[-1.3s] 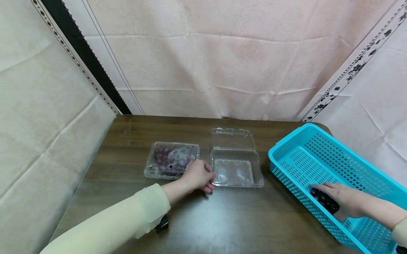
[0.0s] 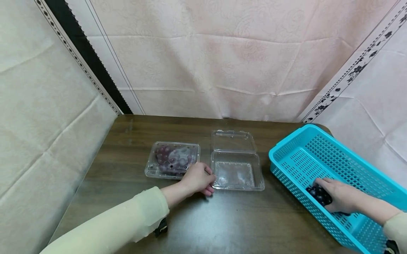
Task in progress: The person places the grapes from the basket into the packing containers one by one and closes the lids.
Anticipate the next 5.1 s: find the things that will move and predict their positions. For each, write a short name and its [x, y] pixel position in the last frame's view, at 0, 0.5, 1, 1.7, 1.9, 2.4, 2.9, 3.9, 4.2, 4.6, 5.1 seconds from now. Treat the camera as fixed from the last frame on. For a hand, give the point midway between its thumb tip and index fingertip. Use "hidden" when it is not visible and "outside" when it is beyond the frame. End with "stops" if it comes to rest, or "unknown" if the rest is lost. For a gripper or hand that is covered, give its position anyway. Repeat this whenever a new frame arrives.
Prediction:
bunch of black grapes: [323, 197] [324, 194] [324, 191] [327, 159] [323, 152] [302, 139] [269, 149] [238, 174] [234, 175] [232, 178] [231, 181]
clear plastic clamshell container: [237, 166] [237, 169] [236, 170] [236, 172] stops
left hand: [214, 178] [214, 181] [214, 183] [213, 185] stops

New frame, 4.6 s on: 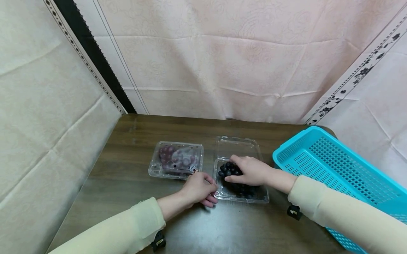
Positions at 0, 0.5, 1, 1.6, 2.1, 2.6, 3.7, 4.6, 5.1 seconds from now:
right hand: [226, 171] [227, 174] [228, 175] [243, 169] [248, 145] [250, 130] [250, 132] [257, 122] [260, 130]

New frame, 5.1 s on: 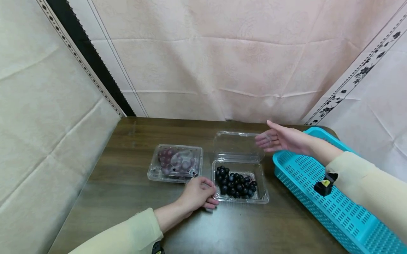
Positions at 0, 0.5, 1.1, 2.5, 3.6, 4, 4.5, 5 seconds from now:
right hand: [260, 131] [259, 151] [253, 175] [253, 183] [274, 205] [268, 200] [264, 200] [265, 200]

